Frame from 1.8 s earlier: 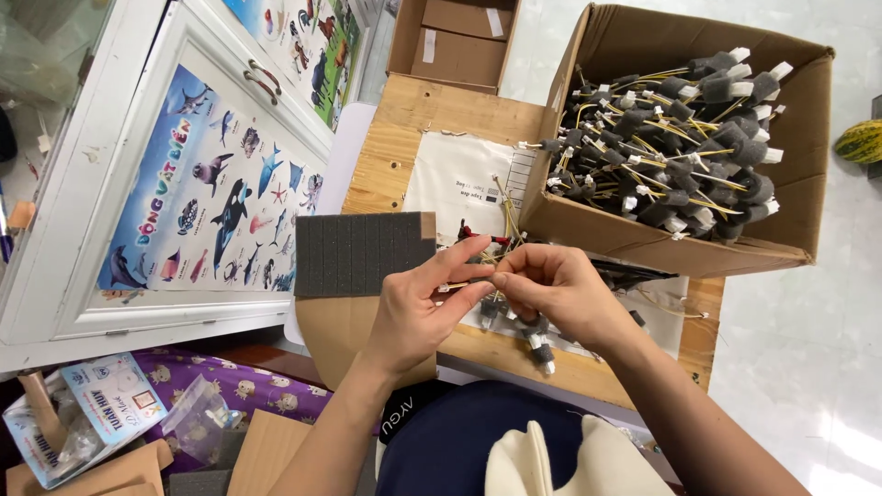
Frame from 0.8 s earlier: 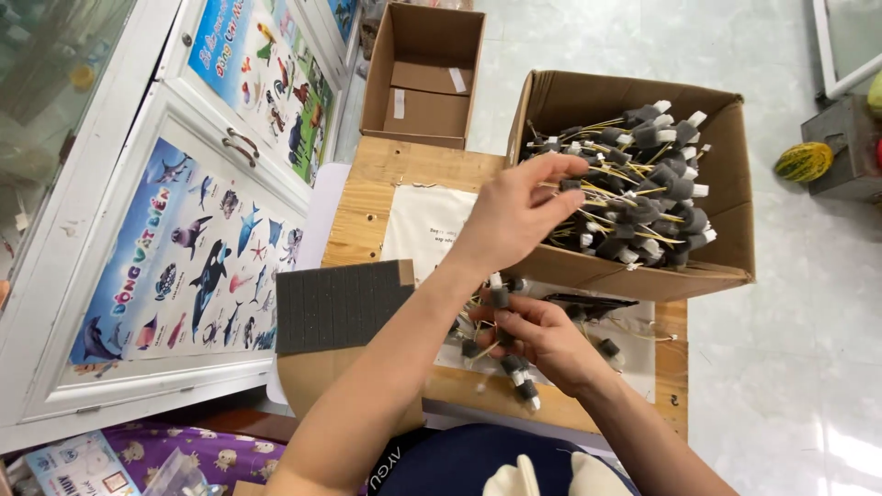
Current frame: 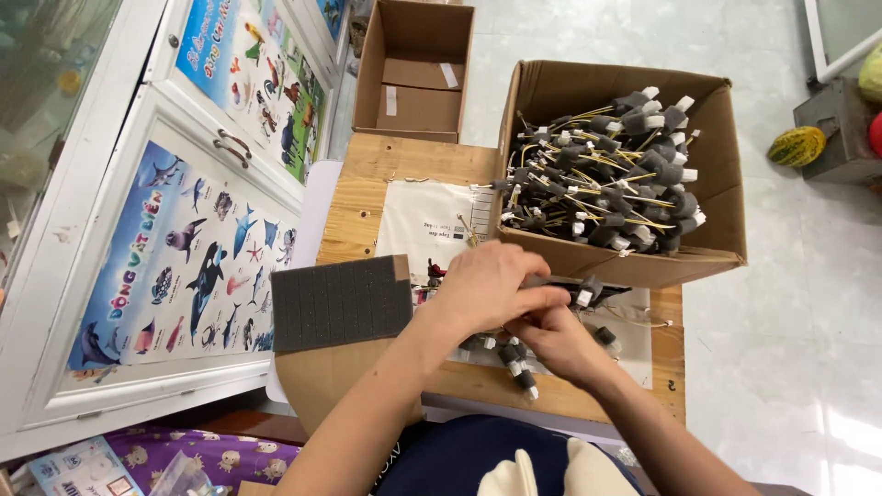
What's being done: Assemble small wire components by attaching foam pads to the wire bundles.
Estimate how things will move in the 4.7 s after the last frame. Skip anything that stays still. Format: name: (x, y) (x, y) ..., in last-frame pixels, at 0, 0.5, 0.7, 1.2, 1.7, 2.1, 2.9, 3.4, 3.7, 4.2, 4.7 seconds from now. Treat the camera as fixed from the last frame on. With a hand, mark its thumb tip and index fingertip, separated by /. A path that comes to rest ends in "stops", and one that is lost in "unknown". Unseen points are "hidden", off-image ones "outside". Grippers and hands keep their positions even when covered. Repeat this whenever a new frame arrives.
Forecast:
yellow wire bundle with foam and white connectors: (579, 292) (599, 293) stops
yellow wire bundle with foam and white connectors: hidden hidden hidden (510, 354) (470, 285) (464, 276) (466, 277) (473, 280) (474, 279) (456, 291) (446, 300)
left hand: (557, 291)/(538, 276) (483, 280)/(480, 271) (510, 326)/(502, 318) (483, 348)/(486, 346) (401, 274)/(399, 267) (402, 315)/(404, 282) (432, 292)/(429, 283) (457, 286)/(451, 287) (447, 279)/(460, 299) (442, 294)/(452, 272) (415, 300)/(424, 234)
right hand: (508, 320)/(499, 316) (581, 356)/(557, 325) (598, 351)/(576, 318) (509, 370)/(505, 328) (461, 279)/(461, 273) (457, 281)/(461, 270) (467, 282)/(465, 270) (471, 284)/(469, 274) (473, 275)/(478, 265) (464, 294)/(465, 285) (459, 308)/(463, 301)

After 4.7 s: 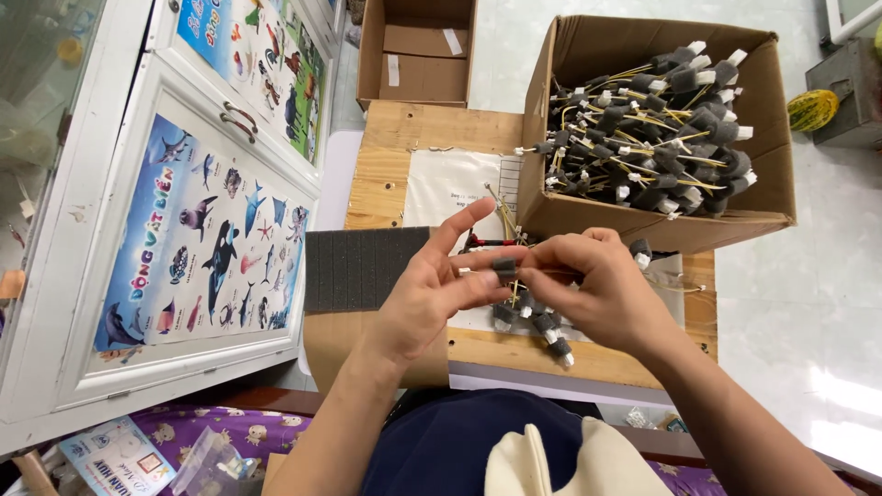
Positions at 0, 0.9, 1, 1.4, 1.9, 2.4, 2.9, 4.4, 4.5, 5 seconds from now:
yellow wire bundle with foam and white connectors: (639, 254) (647, 257) (681, 236) (735, 147) hidden hidden hidden hidden hidden hidden
yellow wire bundle with foam and white connectors: (515, 271) (549, 309) (557, 301) (668, 135) hidden hidden hidden hidden hidden hidden
yellow wire bundle with foam and white connectors: hidden (634, 326) (634, 326) (634, 326) (634, 326) (641, 324) (541, 254) (512, 254) (512, 254) (502, 264)
small gray foam pad: hidden hidden hidden hidden hidden hidden (424, 270) (495, 264) stops
left hand: (487, 272)/(486, 203) (533, 284)/(541, 257) (554, 279)/(563, 259) (649, 128)/(647, 116) (435, 191)/(431, 182) (423, 254)/(430, 228) (424, 270)/(416, 240) (492, 258)/(489, 268) (495, 257)/(488, 270) (454, 234)/(500, 256)
right hand: (528, 279)/(531, 272) (653, 253)/(653, 241) (705, 230)/(705, 214) (780, 154)/(786, 137) (687, 300)/(670, 292) (660, 308)/(663, 304) (545, 269)/(544, 258) (516, 267)/(511, 248) (519, 268)/(517, 245) (524, 276)/(518, 262)

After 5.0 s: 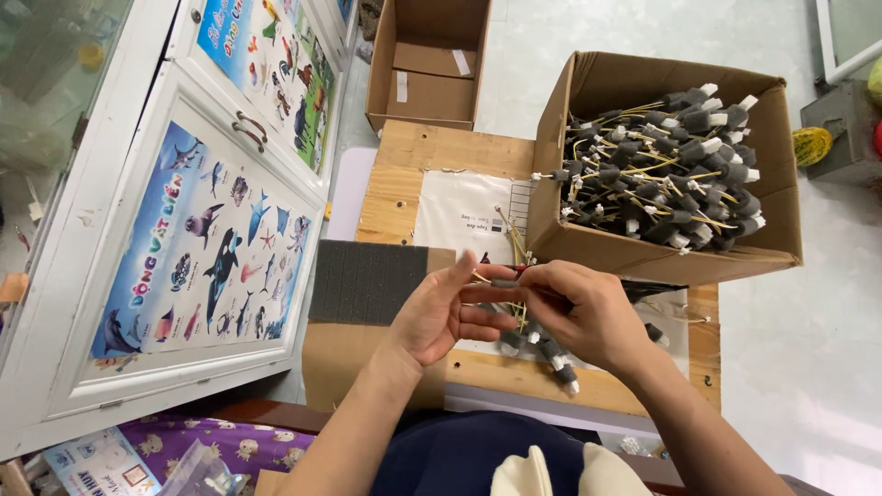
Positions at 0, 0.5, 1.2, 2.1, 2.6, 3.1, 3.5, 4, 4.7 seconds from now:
yellow wire bundle with foam and white connectors: hidden hidden hidden (661, 341) (713, 338) (538, 266) (507, 261) (510, 271) (512, 274)
small gray foam pad: (503, 282) (503, 293) (508, 301) hidden hidden hidden hidden hidden hidden
small gray foam pad: hidden hidden hidden hidden (416, 273) (422, 247) (418, 249) (490, 283) (496, 282)
left hand: (463, 251)/(506, 274) (499, 290)/(506, 273) (512, 316)/(503, 238) (423, 265)/(428, 239) (417, 275)/(409, 262) (418, 259)/(409, 254) (416, 265)/(407, 249) (485, 288)/(486, 288) (494, 276)/(493, 282)
right hand: (530, 296)/(525, 282) (535, 315)/(527, 300) (528, 298)/(525, 309) (685, 329)/(683, 324) (746, 325)/(735, 319) (553, 271)/(549, 261) (506, 266)/(506, 256) (512, 276)/(513, 261) (519, 277)/(518, 262)

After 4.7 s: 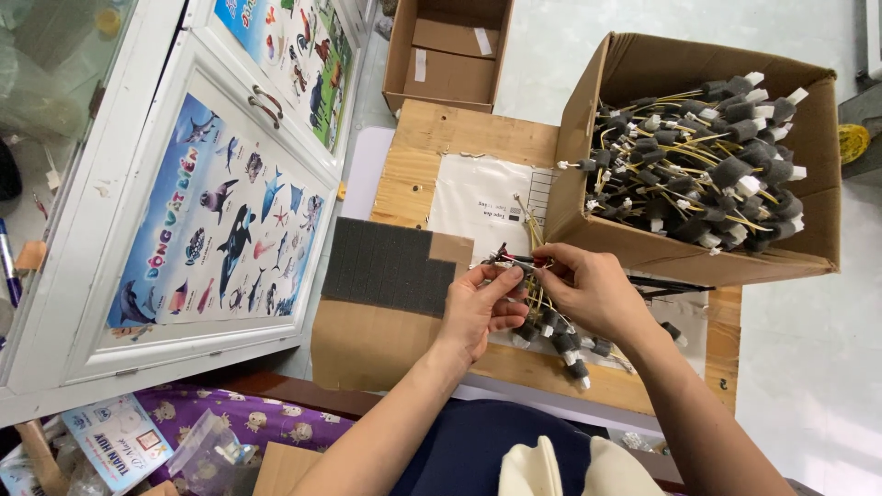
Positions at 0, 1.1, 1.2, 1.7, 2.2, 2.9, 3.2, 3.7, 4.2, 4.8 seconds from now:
yellow wire bundle with foam and white connectors: (532, 269) (532, 286) (538, 285) (548, 285) (737, 108) hidden hidden hidden hidden hidden
yellow wire bundle with foam and white connectors: hidden hidden hidden hidden hidden (543, 285) (578, 272) (538, 262) stops
small gray foam pad: hidden hidden hidden hidden hidden (440, 283) (439, 260) (482, 263) (519, 272) (524, 265)
left hand: (513, 269)/(512, 275) (475, 242)/(507, 227) (502, 278)/(505, 220) (539, 294)/(523, 243) (453, 277)/(457, 249) (448, 289)/(433, 261) (450, 269)/(433, 255) (473, 271)/(464, 267) (508, 279)/(506, 278) (468, 237)/(522, 263)
right hand: (540, 272)/(540, 256) (545, 307)/(539, 288) (542, 297)/(545, 291) (557, 289)/(550, 302) (713, 143)/(718, 124) (522, 284)/(545, 271) (576, 281)/(568, 263) (531, 273)/(524, 241) (537, 272)/(536, 256) (551, 268)/(550, 260)

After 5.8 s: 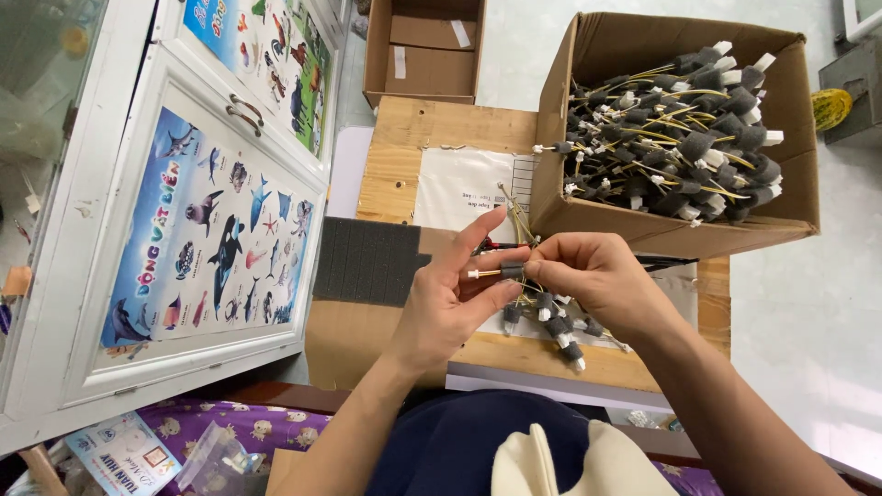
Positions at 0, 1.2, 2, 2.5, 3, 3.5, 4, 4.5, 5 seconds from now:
yellow wire bundle with foam and white connectors: hidden (570, 287) (569, 287) (619, 283) (621, 292) (573, 271) (507, 249) (517, 251) (518, 254)
small gray foam pad: hidden (425, 280) (530, 270) (560, 277) (563, 294) (523, 257) (448, 231) (500, 274) (504, 259)
left hand: (514, 289)/(500, 209) (429, 287)/(419, 257) (529, 287)/(513, 266) (562, 285)/(551, 281) (574, 303)/(549, 283) (549, 266)/(515, 249) (468, 242)/(436, 233) (492, 283)/(481, 268) (500, 265)/(496, 268)
right hand: (534, 267)/(533, 279) (574, 284)/(571, 275) (589, 301)/(569, 276) (638, 266)/(625, 271) (649, 264)/(634, 276) (568, 257)/(554, 262) (500, 254)/(499, 245) (520, 257)/(516, 247) (522, 258)/(516, 247)

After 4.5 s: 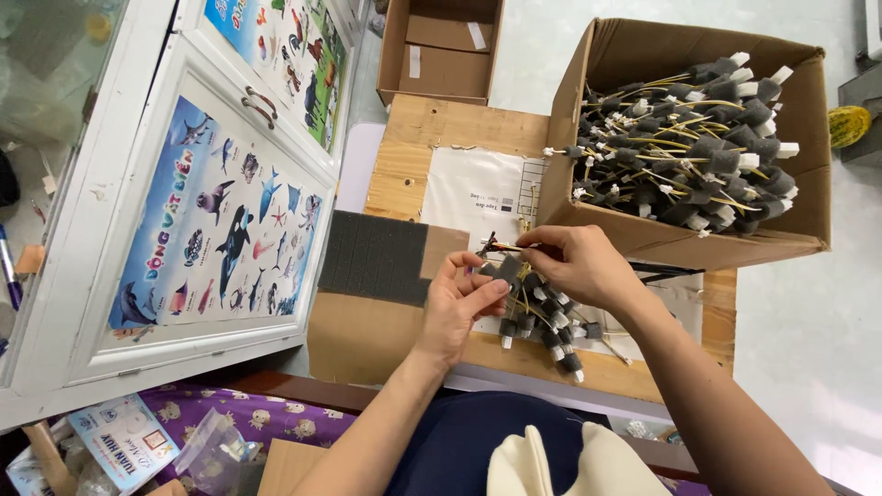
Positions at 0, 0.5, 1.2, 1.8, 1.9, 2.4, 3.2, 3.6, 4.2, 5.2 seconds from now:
yellow wire bundle with foam and white connectors: (524, 249) (524, 253) (526, 263) (518, 269) (519, 272) (541, 292) hidden hidden hidden hidden
yellow wire bundle with foam and white connectors: hidden hidden hidden hidden hidden hidden (608, 334) (608, 328) (518, 245) (527, 249)
small gray foam pad: hidden hidden hidden hidden hidden hidden (454, 289) (452, 289) (447, 289) (513, 257)
left hand: (497, 281)/(487, 265) (505, 263)/(502, 265) (476, 239)/(521, 245) (461, 239)/(490, 218) (481, 262)/(495, 217) (520, 292)/(518, 237) (451, 295)/(458, 267) (452, 309)/(450, 292) (450, 304)/(440, 294) (508, 255)/(508, 257)
right hand: (526, 256)/(522, 246) (528, 257)/(523, 245) (538, 261)/(536, 249) (525, 288)/(524, 275) (526, 283)/(528, 275) (537, 281)/(532, 297) (602, 288)/(592, 272) (591, 313)/(595, 309) (518, 251)/(513, 241) (531, 259)/(527, 231)

